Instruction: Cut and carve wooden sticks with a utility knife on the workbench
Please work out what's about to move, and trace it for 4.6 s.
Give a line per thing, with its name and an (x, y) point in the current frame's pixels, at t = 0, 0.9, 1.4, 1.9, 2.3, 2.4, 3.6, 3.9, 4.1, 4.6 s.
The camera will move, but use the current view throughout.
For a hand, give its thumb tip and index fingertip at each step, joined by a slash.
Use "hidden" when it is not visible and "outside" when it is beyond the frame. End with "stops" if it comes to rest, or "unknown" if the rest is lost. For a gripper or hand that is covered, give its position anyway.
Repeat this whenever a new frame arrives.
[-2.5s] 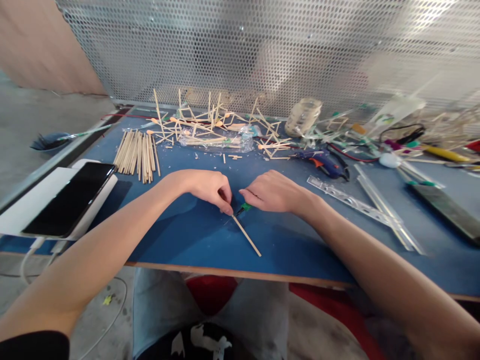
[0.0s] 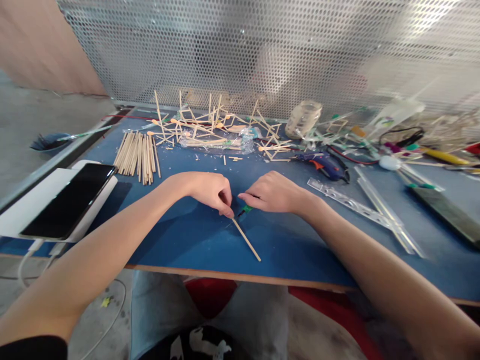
green utility knife: (247, 208) (250, 204) (251, 205) (248, 208) (251, 204) (253, 201) (251, 208) (258, 196) stops
right hand: (241, 193)/(256, 201) (241, 193)/(258, 200) (242, 194)/(257, 201) (242, 193)/(258, 200) (242, 192)/(258, 200) (243, 192)/(258, 199) (244, 196)/(260, 203) (251, 183)/(267, 194) (249, 186)/(264, 196) (248, 186)/(263, 196)

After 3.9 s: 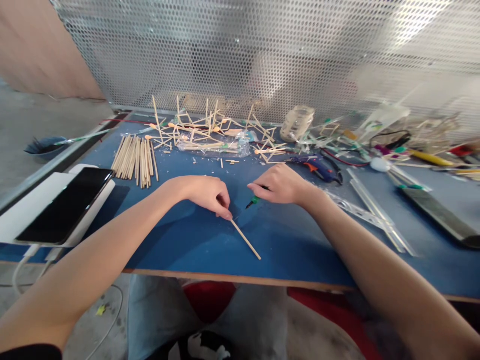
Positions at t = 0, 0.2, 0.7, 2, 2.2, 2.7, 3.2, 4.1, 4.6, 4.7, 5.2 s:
green utility knife: (255, 199) (253, 201) (253, 201) (246, 211) (251, 202) (249, 208) (248, 208) (253, 202) stops
right hand: (249, 186)/(264, 197) (246, 189)/(261, 199) (245, 190)/(260, 199) (241, 194)/(255, 201) (242, 192)/(257, 199) (243, 193)/(258, 200) (245, 191)/(260, 199) (247, 190)/(263, 198) stops

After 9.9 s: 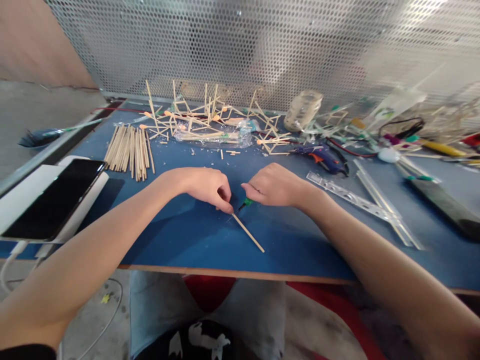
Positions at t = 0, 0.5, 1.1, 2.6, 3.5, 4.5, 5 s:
green utility knife: (248, 201) (251, 196) (252, 195) (246, 203) (254, 193) (250, 196) (249, 197)

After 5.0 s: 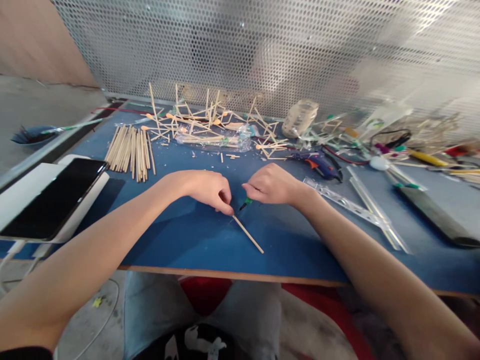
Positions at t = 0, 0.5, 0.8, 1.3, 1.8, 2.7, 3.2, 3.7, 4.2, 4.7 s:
green utility knife: (248, 201) (245, 207) (244, 207) (253, 195) (277, 169) (246, 210) (247, 210) (245, 209) (244, 207) (241, 212)
thin wooden stick: (245, 230) (245, 232) (246, 232) (245, 231) (239, 232) (231, 231) (232, 229) (232, 234) stops
right hand: (242, 188)/(259, 198) (241, 188)/(256, 197) (241, 189)/(257, 198) (247, 182)/(261, 192) (288, 169)/(271, 182) (246, 214)/(242, 206) (248, 212)/(244, 206) (246, 213)/(244, 206) (245, 214)/(242, 208) (244, 213)/(242, 210)

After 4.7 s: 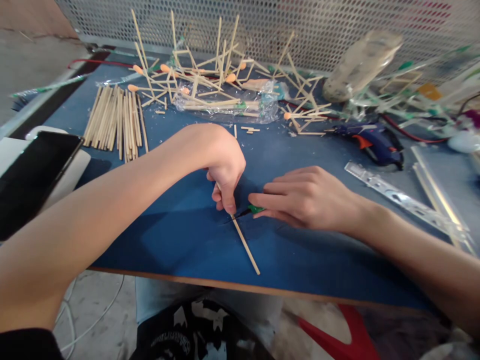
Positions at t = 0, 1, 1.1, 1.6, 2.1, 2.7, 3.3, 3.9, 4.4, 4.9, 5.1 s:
green utility knife: (257, 208) (262, 204) (251, 211) (254, 210) (260, 206) (260, 209) (256, 214) (255, 215) (266, 205) stops
right hand: (261, 212)/(256, 203) (261, 215)/(257, 204) (260, 212)/(256, 202) (260, 215)/(254, 203) (259, 220)/(253, 208) (259, 219)/(256, 210) (261, 217)/(261, 210) (258, 220)/(259, 214) (266, 209)/(259, 198) stops

